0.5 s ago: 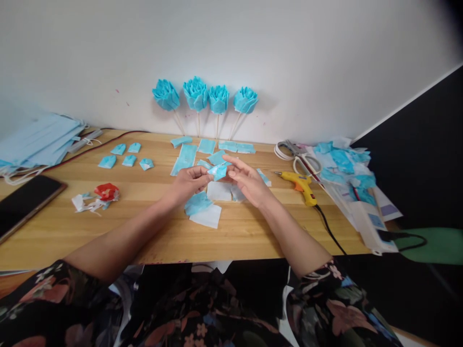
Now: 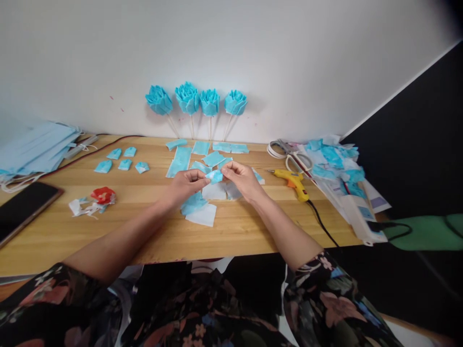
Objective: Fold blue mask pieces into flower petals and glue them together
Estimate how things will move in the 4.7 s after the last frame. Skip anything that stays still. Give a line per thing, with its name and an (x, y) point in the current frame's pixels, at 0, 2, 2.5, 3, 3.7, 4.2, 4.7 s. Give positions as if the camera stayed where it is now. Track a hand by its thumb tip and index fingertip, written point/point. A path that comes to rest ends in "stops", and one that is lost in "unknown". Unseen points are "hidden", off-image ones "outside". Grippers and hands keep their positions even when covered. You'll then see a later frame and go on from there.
folded blue mask petal: (216, 176) (238, 157) (239, 157) (232, 162) (225, 146) (214, 136) (214, 139)
right hand: (220, 168)/(222, 174) (245, 149)/(243, 159) (246, 152)/(244, 159) (242, 155)/(241, 162) (235, 135)/(234, 147) (220, 121)/(221, 132) (228, 113)/(219, 131)

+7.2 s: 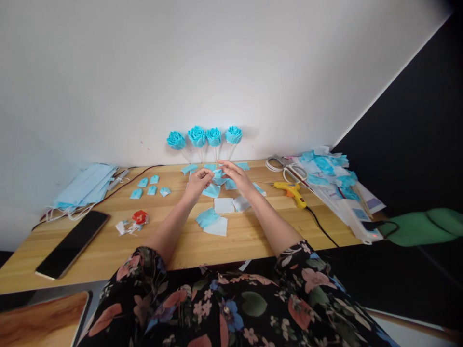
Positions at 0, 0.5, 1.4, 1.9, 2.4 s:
right hand: (224, 170)/(217, 162) (221, 168)/(223, 176) (227, 164)/(226, 174) (219, 171)/(219, 176) (221, 170)/(221, 177)

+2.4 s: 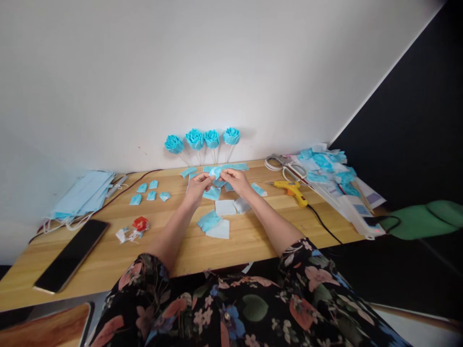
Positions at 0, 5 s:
folded blue mask petal: (216, 173) (217, 182)

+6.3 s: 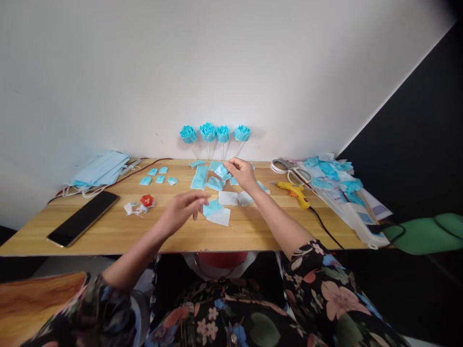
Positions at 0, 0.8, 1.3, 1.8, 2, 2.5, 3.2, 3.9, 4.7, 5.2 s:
left hand: (207, 200)/(210, 199) (222, 177)/(217, 180) (220, 177)/(217, 180) (219, 177)/(215, 182) (221, 178)/(215, 184) stops
right hand: (224, 163)/(226, 170) (235, 161)/(225, 167) (224, 175)/(226, 180) (225, 174)/(222, 178) (226, 173)/(221, 168) (226, 176)/(221, 166) (222, 180)/(218, 168) (224, 180)/(217, 171) (226, 174)/(223, 168) (223, 175)/(219, 169)

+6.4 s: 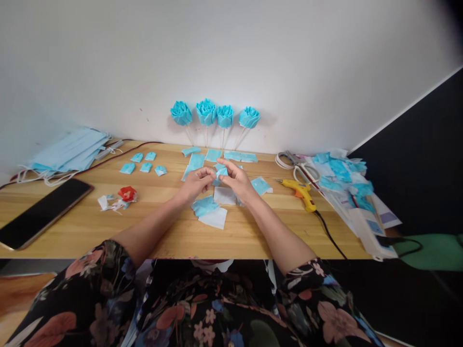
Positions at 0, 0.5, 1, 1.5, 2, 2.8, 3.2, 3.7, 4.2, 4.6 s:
right hand: (219, 177)/(215, 160) (218, 179)/(213, 159) (218, 181)/(212, 160) (220, 174)/(216, 158) (223, 170)/(219, 159) (222, 167)/(218, 159) (217, 175)/(214, 160) (234, 158)/(225, 155) (218, 172)/(223, 179) (218, 173)/(227, 180)

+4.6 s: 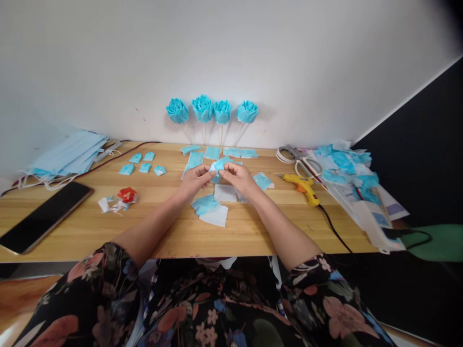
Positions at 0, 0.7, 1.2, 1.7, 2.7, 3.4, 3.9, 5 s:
right hand: (217, 170)/(227, 177) (221, 165)/(216, 162) (227, 159)/(219, 157) (224, 167)/(219, 156) (219, 175)/(213, 159) (220, 175)/(214, 158) (217, 176)/(212, 158) (224, 166)/(219, 158)

